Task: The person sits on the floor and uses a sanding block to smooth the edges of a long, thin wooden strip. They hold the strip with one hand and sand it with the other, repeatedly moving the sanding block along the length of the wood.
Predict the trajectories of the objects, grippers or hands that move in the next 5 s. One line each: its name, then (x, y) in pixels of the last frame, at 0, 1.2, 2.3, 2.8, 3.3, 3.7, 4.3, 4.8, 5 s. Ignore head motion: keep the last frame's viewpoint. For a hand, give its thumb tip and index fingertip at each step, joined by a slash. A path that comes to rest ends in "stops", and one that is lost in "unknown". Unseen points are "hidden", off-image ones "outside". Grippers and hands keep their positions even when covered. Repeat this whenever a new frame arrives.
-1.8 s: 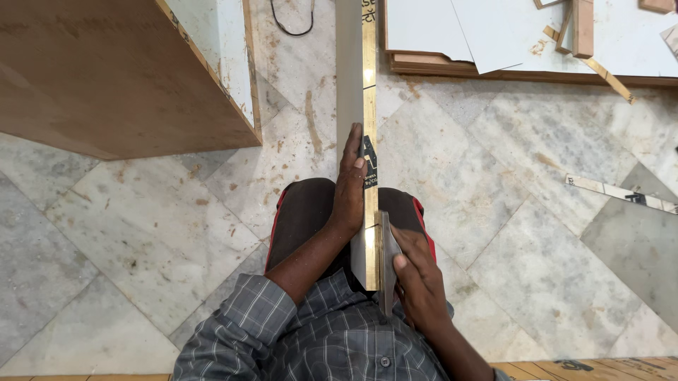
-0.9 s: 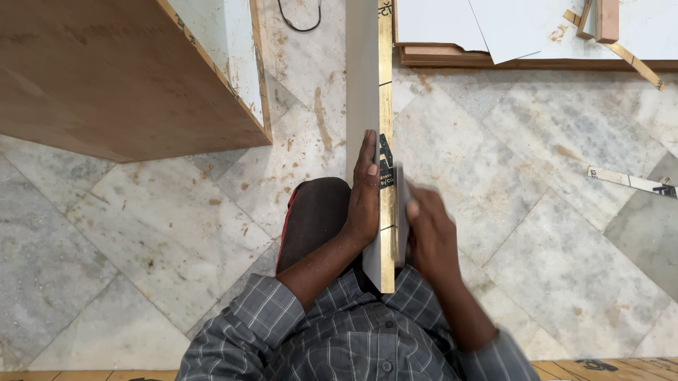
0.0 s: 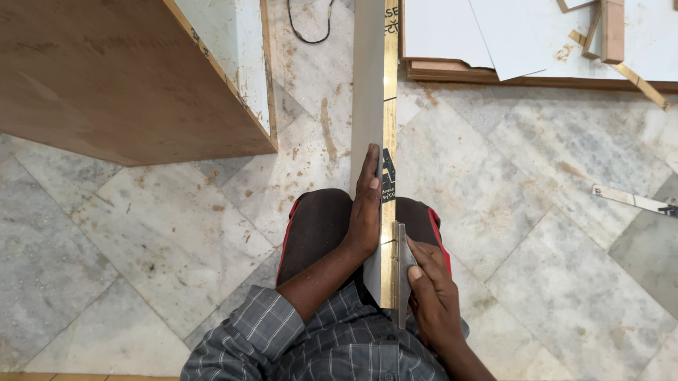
long grey board with gold edge banding: (386, 132) (390, 164) (368, 157) (368, 170) (369, 163) (365, 154) (363, 109) (378, 67) (380, 46)
small metal hand plane with orange handle: (403, 275) (375, 218) (370, 214) (372, 214) (372, 215) (370, 214) (382, 207) (391, 202) (393, 190)
left hand: (373, 182)/(373, 151) (357, 217)/(354, 188) (361, 231)/(333, 186) (364, 271)/(346, 212) (369, 310)/(342, 230) (363, 225)/(340, 187) (358, 97)/(359, 86) (378, 116)/(361, 57) (388, 90)/(366, 48)
right hand: (415, 260)/(405, 231) (390, 209)/(377, 191) (384, 204)/(372, 189) (384, 204)/(372, 188) (384, 205)/(371, 188) (382, 203)/(371, 187) (394, 197)/(383, 179) (405, 190)/(392, 173) (408, 178)/(396, 161)

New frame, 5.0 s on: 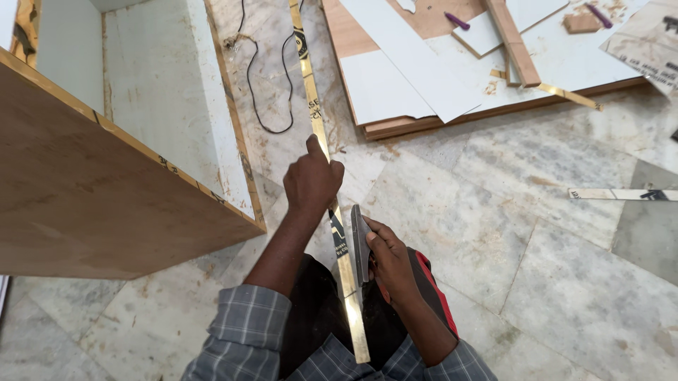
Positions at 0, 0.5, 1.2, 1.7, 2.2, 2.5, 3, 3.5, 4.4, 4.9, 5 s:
long grey board with gold edge banding: (321, 132) (326, 133) (325, 132) (322, 127) (319, 119) stops
small metal hand plane with orange handle: (361, 248) (356, 216) (346, 182) (343, 172) (327, 106) (340, 159) (326, 102) (348, 220) (346, 222) (320, 103) (321, 123)
left hand: (334, 164)/(308, 137) (325, 154)/(320, 135) (317, 163)/(321, 150) (314, 156)/(319, 140) (315, 153)/(316, 135) (314, 156)/(318, 138) (315, 156)/(317, 138) (315, 163)/(317, 147) (314, 160)/(315, 144) (312, 154)/(313, 139) (313, 155)/(313, 138)
right hand: (370, 234)/(359, 221) (365, 204)/(353, 193) (354, 171)/(346, 163) (353, 165)/(345, 162) (330, 88)/(322, 87) (345, 143)/(340, 145) (329, 84)/(323, 82) (356, 203)/(346, 197) (354, 210)/(345, 195) (322, 85)/(313, 82) (324, 105)/(316, 105)

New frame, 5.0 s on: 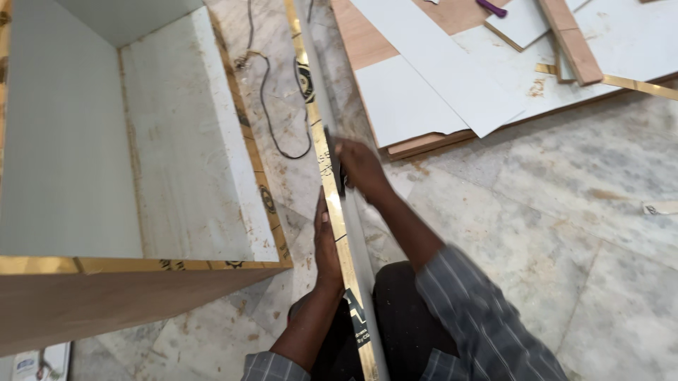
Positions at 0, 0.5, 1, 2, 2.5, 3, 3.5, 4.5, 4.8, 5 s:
long grey board with gold edge banding: (331, 169) (331, 172) (328, 170) (333, 167) (330, 157) (325, 156) (328, 165) stops
small metal hand plane with orange handle: (335, 163) (347, 235) (356, 192) (361, 265) (340, 149) (344, 199) (361, 268) (344, 251) (322, 137) (339, 154)
left hand: (326, 214)/(326, 187) (322, 219)/(325, 194) (341, 234)/(307, 197) (315, 160)/(316, 141) (319, 155)/(320, 135) (314, 157)/(314, 137) (316, 165)/(315, 143) (310, 177)/(312, 153) (309, 176)/(309, 155) (336, 201)/(307, 166)
right hand: (336, 145)/(327, 142) (353, 226)/(347, 207) (364, 180)/(353, 170) (367, 255)/(356, 235) (341, 131)/(335, 130) (350, 188)/(345, 177) (372, 259)/(363, 243) (351, 243)/(345, 223) (328, 124)/(321, 117) (347, 141)/(338, 132)

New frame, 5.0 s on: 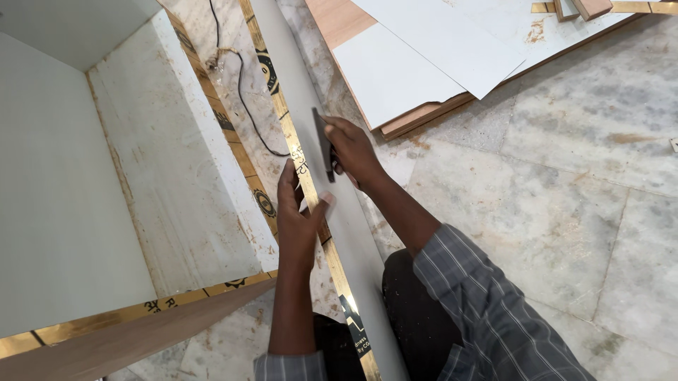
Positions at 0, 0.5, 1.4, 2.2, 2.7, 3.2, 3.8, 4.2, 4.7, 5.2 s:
long grey board with gold edge banding: (315, 165) (313, 167) (310, 154) (300, 136) (296, 117) (296, 107) (300, 128) (305, 137) (307, 153) (315, 157)
small metal hand plane with orange handle: (324, 145) (340, 195) (301, 108) (299, 100) (320, 164) (318, 143) (298, 97) (349, 248) (300, 117) (352, 200)
left hand: (327, 199)/(290, 165) (316, 198)/(290, 185) (290, 162)/(292, 141) (293, 162)/(289, 139) (291, 166)/(298, 140) (294, 158)/(300, 132) (296, 160)/(292, 136) (296, 160)/(295, 133) (294, 164)/(289, 140) (321, 202)/(292, 139)
right hand: (330, 129)/(319, 120) (347, 180)/(336, 170) (300, 90)/(291, 85) (294, 76)/(283, 76) (325, 150)/(316, 136) (319, 126)/(313, 116) (296, 76)/(287, 74) (353, 231)/(342, 210) (301, 99)/(291, 93) (358, 185)/(349, 176)

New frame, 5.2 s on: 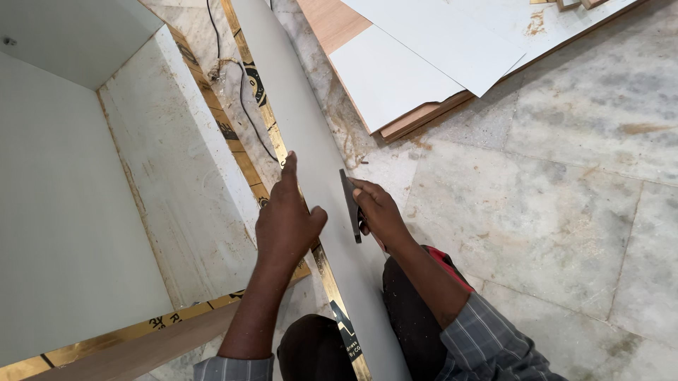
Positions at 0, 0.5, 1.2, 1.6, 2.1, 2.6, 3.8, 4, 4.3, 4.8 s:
long grey board with gold edge banding: (309, 167) (305, 170) (292, 169) (298, 169) (304, 183) (324, 200) (290, 178) (287, 180) stops
small metal hand plane with orange handle: (351, 206) (340, 269) (303, 150) (342, 269) (316, 168) (353, 243) (324, 163) (358, 186) (373, 226) (396, 217)
left hand: (317, 212)/(285, 151) (281, 196)/(293, 167) (291, 199)/(294, 172) (294, 202)/(297, 174) (324, 225)/(295, 196) (322, 247)/(300, 227) (312, 240)/(305, 210) (348, 252)/(304, 206) (306, 172)/(283, 154) (365, 189)/(333, 156)
right hand: (356, 191)/(348, 182) (342, 258)/(329, 233) (299, 133)/(293, 126) (349, 262)/(337, 238) (320, 154)/(315, 143) (358, 229)/(347, 215) (325, 139)/(310, 136) (364, 165)/(338, 158) (379, 204)/(351, 197) (409, 191)/(377, 179)

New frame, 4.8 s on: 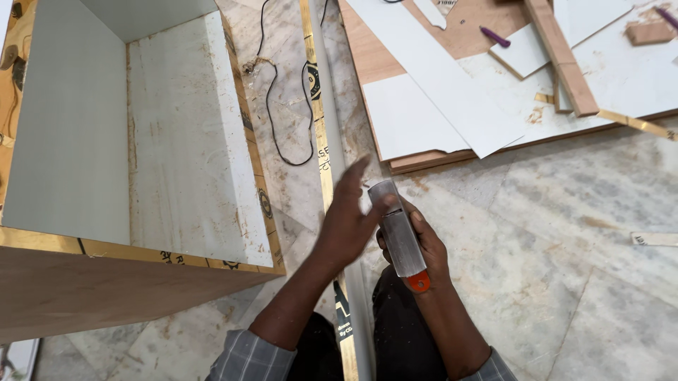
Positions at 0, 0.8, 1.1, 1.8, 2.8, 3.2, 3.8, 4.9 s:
long grey board with gold edge banding: (332, 164) (332, 164) (332, 164) (332, 164) (327, 156) (323, 149) (315, 143) (316, 166)
small metal hand plane with orange handle: (399, 233) (419, 232) (423, 233) (429, 212) (402, 221) (399, 236) (400, 273) (457, 333)
left hand: (390, 196)/(367, 163) (404, 169)/(401, 194) (387, 157)/(379, 165) (416, 260)/(405, 213) (346, 216)/(325, 177) (349, 215)/(329, 173) (341, 228)/(325, 189) (387, 373)/(352, 314)
right hand: (418, 213)/(390, 197) (440, 215)/(405, 191) (447, 213)/(415, 186) (454, 197)/(433, 173) (417, 201)/(401, 190) (413, 219)/(400, 208) (411, 252)/(400, 247) (471, 312)/(458, 298)

